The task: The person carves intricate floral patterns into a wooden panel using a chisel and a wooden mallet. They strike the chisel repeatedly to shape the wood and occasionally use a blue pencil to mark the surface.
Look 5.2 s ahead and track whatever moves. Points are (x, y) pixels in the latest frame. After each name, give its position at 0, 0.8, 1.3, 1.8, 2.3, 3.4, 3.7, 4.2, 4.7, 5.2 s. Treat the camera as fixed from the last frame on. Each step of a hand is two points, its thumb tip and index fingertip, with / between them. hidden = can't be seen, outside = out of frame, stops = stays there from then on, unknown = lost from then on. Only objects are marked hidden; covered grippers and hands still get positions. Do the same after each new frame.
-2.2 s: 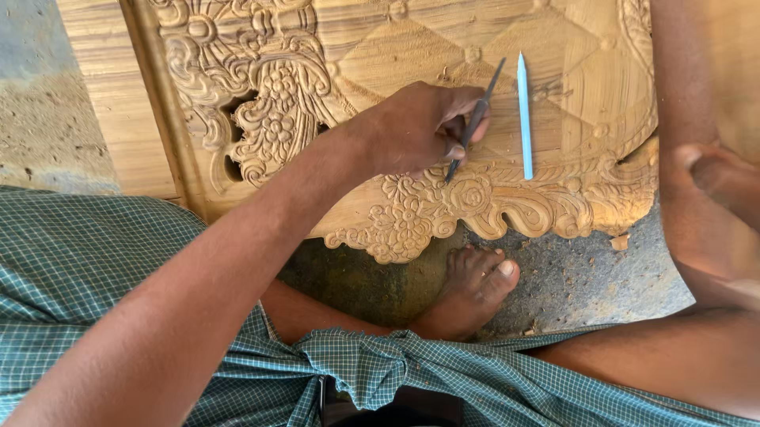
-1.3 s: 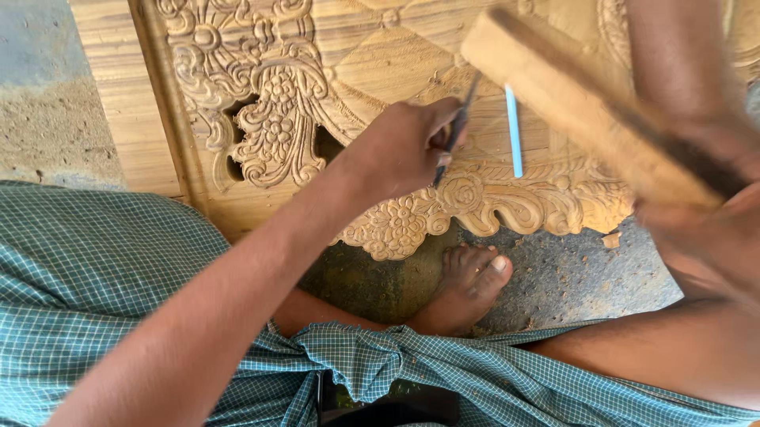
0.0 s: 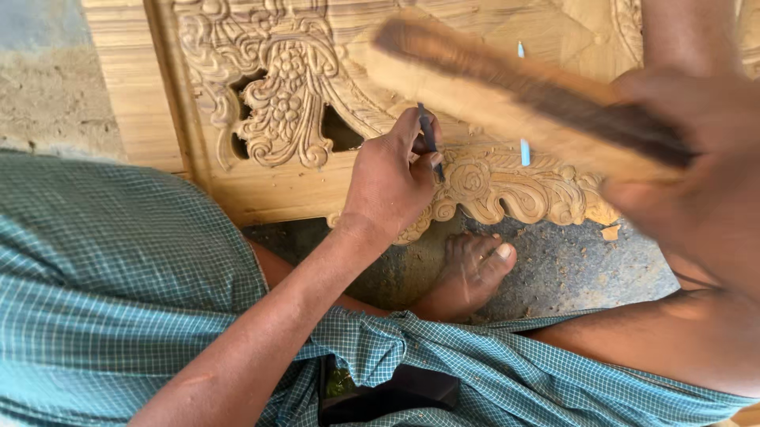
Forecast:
thin dark metal chisel: (429, 136) (433, 138) (410, 153) (392, 176) hidden (375, 170) (382, 161) (393, 147) (408, 126) (414, 126)
long wooden block mallet: (540, 104) (669, 98) (559, 97) (478, 154) (489, 158) (574, 135) (358, 205) (401, 89) (484, 78) (549, 70)
left hand: (430, 158)/(431, 137) (428, 166)/(429, 147) (418, 172)/(414, 159) (416, 180)/(404, 169) (437, 186)/(432, 178) (402, 172)/(392, 168) (405, 188)/(395, 188) (420, 160)/(413, 156) (431, 151)/(414, 140) (432, 158)/(420, 136)
right hand: (602, 197)/(600, 121) (614, 207)/(608, 141) (601, 209)/(600, 156) (583, 242)/(575, 151) (576, 247)/(601, 151) (521, 231)/(554, 212) (530, 275)/(527, 180) (554, 197)/(545, 102) (540, 164)/(532, 88) (552, 142)/(536, 76)

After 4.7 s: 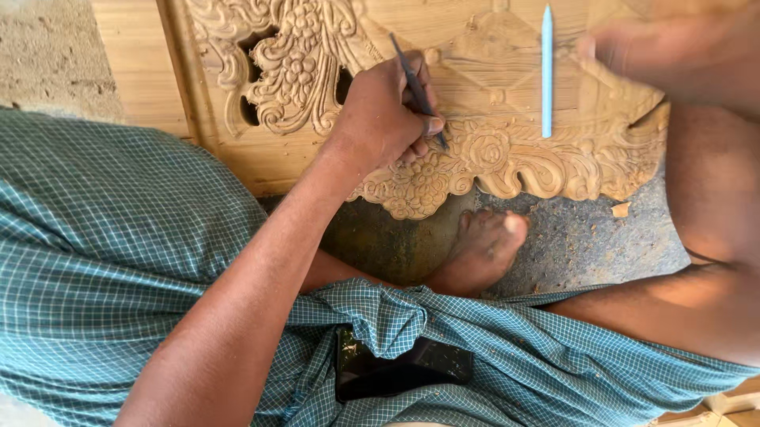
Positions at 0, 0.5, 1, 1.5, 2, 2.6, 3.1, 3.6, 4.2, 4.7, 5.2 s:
thin dark metal chisel: (418, 91) (423, 91) (415, 99) (417, 123) (409, 148) (428, 154) (445, 160) (426, 49) (470, 110) (489, 109) (511, 121)
long wooden block mallet: (506, 37) (565, 34) (611, 31) (505, 60) (503, 119) (465, 201) (472, 203) (703, 207) (643, 177) (628, 146) (675, 224)
left hand: (440, 118)/(424, 105) (440, 125)/(430, 102) (436, 118)/(423, 117) (437, 126)/(423, 125) (431, 138)/(415, 144) (411, 195)/(392, 188) (444, 168)/(428, 182) (432, 35)/(422, 54) (463, 134)/(474, 113) (466, 132)/(481, 120) (479, 133)/(481, 135)
right hand: (561, 128)/(557, 47) (570, 107)/(558, 36) (584, 82)/(573, 52) (574, 126)/(578, 67) (588, 172)/(592, 98) (587, 212)/(578, 137) (597, 209)/(557, 130) (685, 210)/(664, 196) (596, 244)/(585, 219) (574, 216)/(574, 204) (618, 235)/(628, 205)

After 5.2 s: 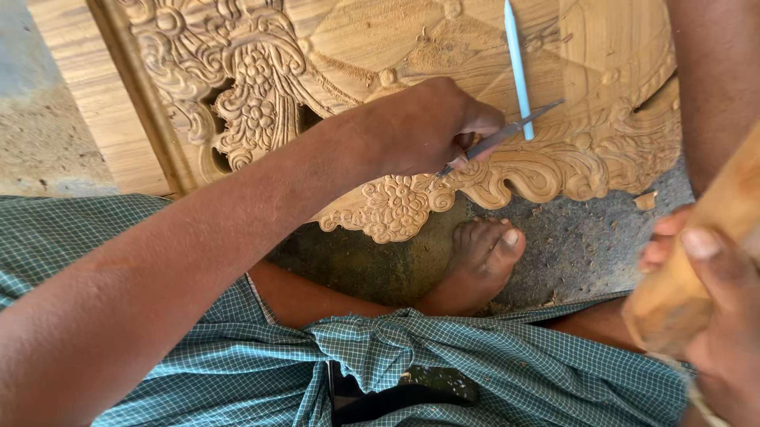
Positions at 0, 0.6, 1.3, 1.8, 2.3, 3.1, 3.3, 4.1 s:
thin dark metal chisel: (499, 138) (492, 126) (447, 153) (425, 136) (396, 130) (449, 104) (476, 136) (495, 139)
long wooden block mallet: (712, 237) (623, 111) (730, 144) (609, 94) (571, 41) (683, 198) (678, 193) (719, 345)
left hand: (466, 155)/(469, 156) (446, 159)/(464, 149) (427, 169)/(442, 152) (417, 163)/(420, 151) (417, 161)/(406, 148) (486, 126)/(485, 123) (463, 148)/(472, 140) (470, 161)/(509, 127)
right hand: (639, 253)/(653, 216) (618, 226)/(642, 176) (607, 250)/(637, 199) (595, 193)/(620, 127) (562, 138)/(554, 37) (605, 298)/(624, 276) (602, 297)/(622, 273) (660, 289)/(667, 272)

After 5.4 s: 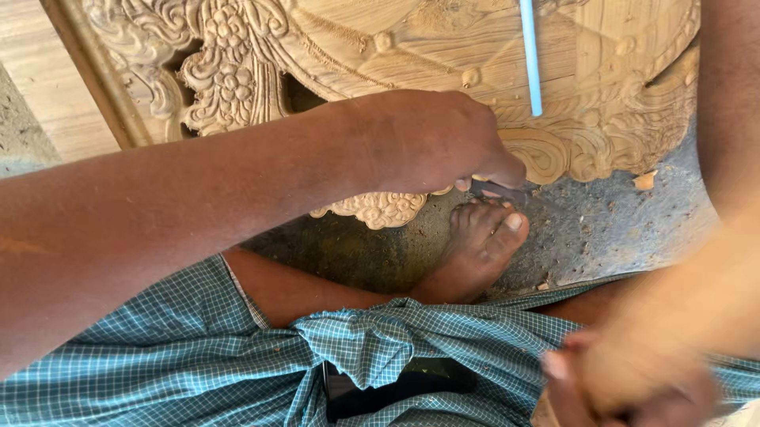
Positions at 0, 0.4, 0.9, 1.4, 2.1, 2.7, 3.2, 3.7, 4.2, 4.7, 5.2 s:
thin dark metal chisel: (499, 191) (520, 116) (498, 105) (496, 103) (472, 84) (423, 137) (374, 212) (391, 227) (386, 226) (404, 169) (399, 163)
long wooden block mallet: (689, 302) (708, 216) (720, 336) (739, 156) (635, 72) (539, 123) (524, 178) outside (450, 366) (551, 133) (456, 139)
left hand: (468, 183)/(499, 184) (462, 132)/(507, 121) (471, 128)/(492, 102) (463, 136)/(496, 97) (434, 109)/(457, 95) (417, 160)/(424, 136) (404, 193)/(382, 204) (413, 196)/(406, 204) (414, 197)/(400, 210) (422, 176)/(399, 171) (401, 168)/(395, 162)
right hand: (541, 342)/(652, 321) (571, 335)/(671, 277) (696, 312)/(689, 289) (625, 237)/(636, 203) (647, 189)/(652, 95) (620, 248)/(657, 129) (576, 328)/(595, 272) outside/(515, 405) (517, 382)/(508, 353) (641, 303)/(703, 187) (635, 330)/(745, 197)

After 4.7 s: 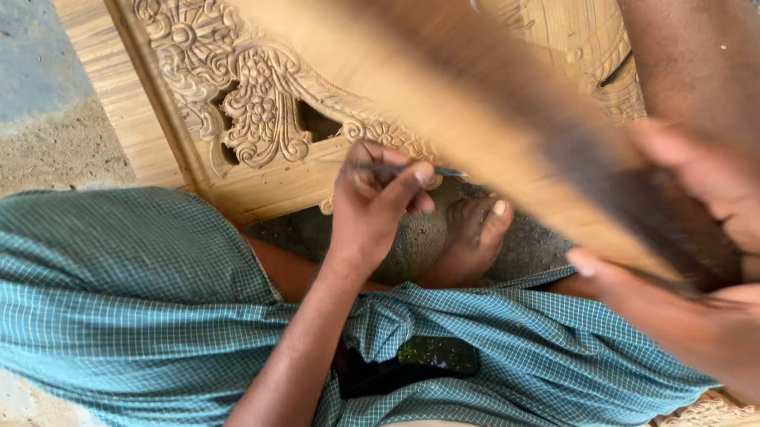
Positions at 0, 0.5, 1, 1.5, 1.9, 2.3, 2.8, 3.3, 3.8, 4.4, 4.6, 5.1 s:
thin dark metal chisel: (398, 170) (394, 165) (391, 161) (387, 158) (379, 145) hidden hidden hidden (367, 174) (471, 122) (469, 127) (473, 114)
long wooden block mallet: (499, 125) (418, 128) (346, 185) (389, 117) (478, 93) (461, 171) (421, 158) (434, 226) (430, 133) (655, 186) (667, 274) (601, 111)
left hand: (413, 175)/(394, 172) (399, 173)/(394, 169) (411, 208)/(407, 199) (405, 155)/(402, 153) (408, 154)/(394, 148) (415, 173)/(410, 166) (406, 195)/(406, 200) (430, 196)/(410, 177) (406, 170)/(392, 163) (449, 137)/(457, 126) (455, 136)/(469, 123) (441, 128)/(473, 116)
right hand: (585, 256)/(614, 155) (566, 267)/(618, 150) (523, 227)/(495, 130) (491, 187)/(468, 110) (503, 182)/(483, 119) (559, 230)/(558, 154) (605, 261)/(614, 184) (570, 235)/(539, 172) (546, 204)/(533, 119) (611, 264)/(610, 222) (641, 262)/(645, 222) (617, 230)/(627, 190)

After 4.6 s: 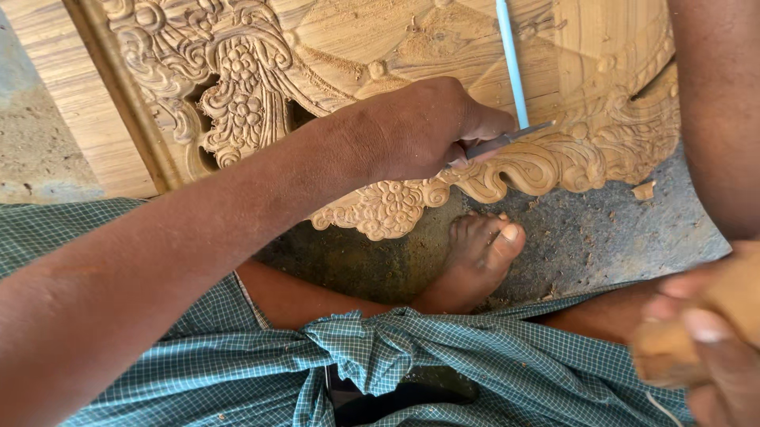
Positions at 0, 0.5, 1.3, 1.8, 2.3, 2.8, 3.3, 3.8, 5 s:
thin dark metal chisel: (493, 145) (497, 129) (438, 134) (390, 75) (487, 116) (500, 130) (508, 146) (517, 171) (464, 131)
long wooden block mallet: (707, 326) (648, 136) (567, 133) outside (694, 217) (721, 212) (721, 385) (634, 210) (612, 160)
left hand: (475, 153)/(493, 141) (459, 143)/(497, 131) (433, 155)/(433, 143) (429, 130)/(409, 97) (467, 145)/(478, 124) (461, 154)/(484, 141) (471, 159)/(493, 152) (473, 172)/(483, 173) (433, 155)/(442, 134)
right hand: (677, 310)/(683, 263) (655, 275)/(669, 229) (578, 225)/(594, 159) (652, 265)/(667, 262) (640, 329)/(641, 282) (666, 321)/(671, 284) (679, 304)/(679, 280) (627, 305)/(644, 273) (602, 273)/(644, 221)

